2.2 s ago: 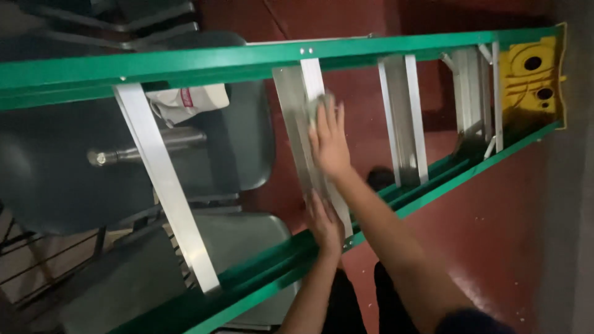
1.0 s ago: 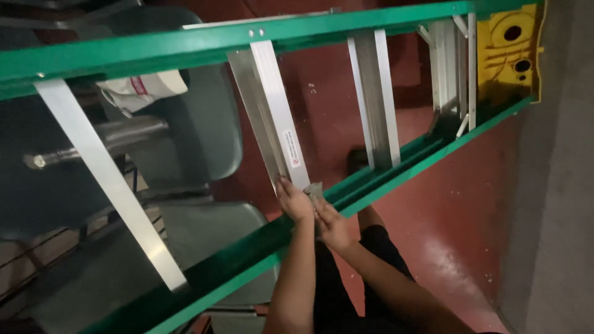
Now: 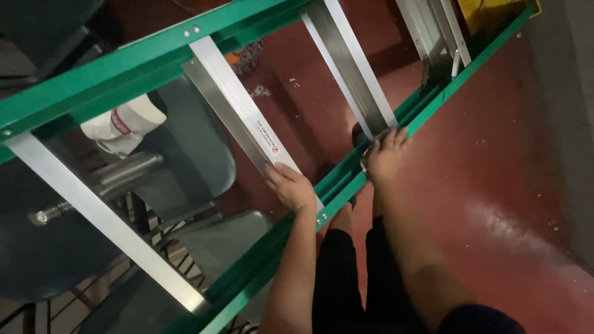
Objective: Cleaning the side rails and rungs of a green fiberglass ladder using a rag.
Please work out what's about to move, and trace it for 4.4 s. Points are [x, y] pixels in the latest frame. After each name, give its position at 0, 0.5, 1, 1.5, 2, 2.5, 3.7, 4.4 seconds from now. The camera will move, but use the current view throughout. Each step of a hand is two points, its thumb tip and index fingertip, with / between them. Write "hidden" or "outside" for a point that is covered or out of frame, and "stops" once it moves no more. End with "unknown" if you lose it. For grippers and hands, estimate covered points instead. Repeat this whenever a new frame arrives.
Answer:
green fiberglass stepladder: [249, 122] [249, 122] [249, 122] [249, 122] [249, 122] [249, 122] [249, 122] [282, 142]
gray-green rag: [376, 148] [377, 146] [394, 130] [368, 134] [389, 117] [321, 201] [226, 278] [176, 297]
left hand: [279, 164]/[266, 163] [289, 160]/[263, 157] [287, 162]/[255, 159] [289, 161]/[267, 141] [289, 159]/[274, 140] [290, 181]/[271, 168] outside/[168, 317] [123, 306]/[133, 280]
right hand: [376, 141]/[394, 127] [371, 147]/[395, 137] [390, 127]/[414, 117] [363, 133]/[385, 115] [384, 117]/[406, 104] [293, 233]/[291, 208] [251, 292]/[212, 293] [191, 313]/[156, 301]

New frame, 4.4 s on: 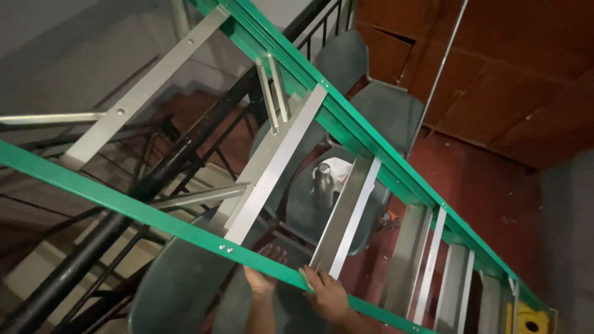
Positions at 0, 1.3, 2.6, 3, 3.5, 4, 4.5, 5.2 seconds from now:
green fiberglass stepladder: [422, 262] [447, 270] [462, 264] [440, 283] [437, 264] [431, 244] [425, 256] [436, 244]
gray-green rag: [314, 276] [333, 293] [397, 243] [429, 240] [452, 187] [436, 149] [375, 185] [330, 162]
left hand: [253, 252]/[271, 245] [251, 272]/[264, 273] [269, 248]/[285, 240] [267, 233]/[290, 213] [330, 182]/[337, 181] [339, 125]/[340, 126] [341, 164]/[323, 141] [358, 217]/[331, 192]
right hand: [306, 294]/[306, 267] [328, 317]/[325, 284] [383, 272]/[382, 227] [405, 241]/[405, 198] [431, 167]/[424, 143] [418, 117]/[413, 110] [377, 212]/[371, 174] [317, 183]/[328, 135]

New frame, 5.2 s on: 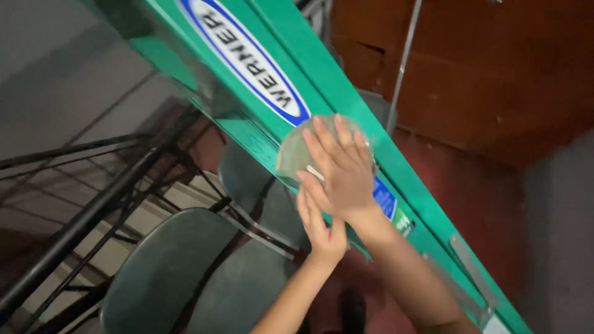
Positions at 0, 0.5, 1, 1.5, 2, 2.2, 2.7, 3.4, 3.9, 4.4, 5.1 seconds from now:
green fiberglass stepladder: [408, 232] [435, 221] stops
gray-green rag: [311, 153] [439, 211] [455, 239] [450, 232] [471, 266] [466, 261] [465, 275] [477, 282] [437, 267] [419, 233] [412, 227]
left hand: [339, 208]/[314, 185] [425, 252]/[429, 233] [428, 243]/[432, 227] [446, 257]/[448, 238] [490, 283]/[485, 240] [486, 281]/[484, 240] [491, 286]/[486, 239] [463, 268]/[465, 239] [416, 240]/[419, 220] [422, 249]/[423, 224] [447, 266]/[457, 231]
right hand: [301, 172]/[308, 131] [440, 228]/[445, 200] [481, 241]/[465, 243] [443, 250]/[455, 230] [469, 281]/[474, 269] [454, 267]/[467, 253] [461, 273]/[468, 263] [476, 285]/[486, 277] [435, 274]/[436, 268] [410, 246]/[418, 234] [402, 238]/[418, 228]

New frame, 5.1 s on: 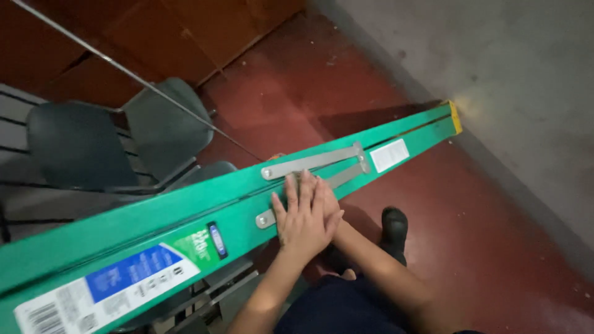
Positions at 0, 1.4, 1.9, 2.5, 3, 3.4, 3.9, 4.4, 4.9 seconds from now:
gray-green rag: [302, 182] [343, 173] [349, 160] [359, 155] [355, 167] [369, 166] [345, 181] [360, 166] [369, 161]
left hand: [341, 211]/[318, 177] [337, 212]/[326, 172] [336, 210]/[325, 178] [357, 196]/[349, 165] [345, 205]/[344, 179] [339, 227]/[338, 196] [337, 224]/[333, 184] [338, 226]/[338, 178] [336, 222]/[344, 178]
right hand: [305, 198]/[306, 177] [343, 179]/[346, 167] [346, 166]/[345, 159] [356, 161]/[367, 149] [346, 177]/[360, 160] [363, 172]/[380, 158] [337, 187]/[353, 174] [353, 169]/[371, 159] [362, 165]/[379, 155]

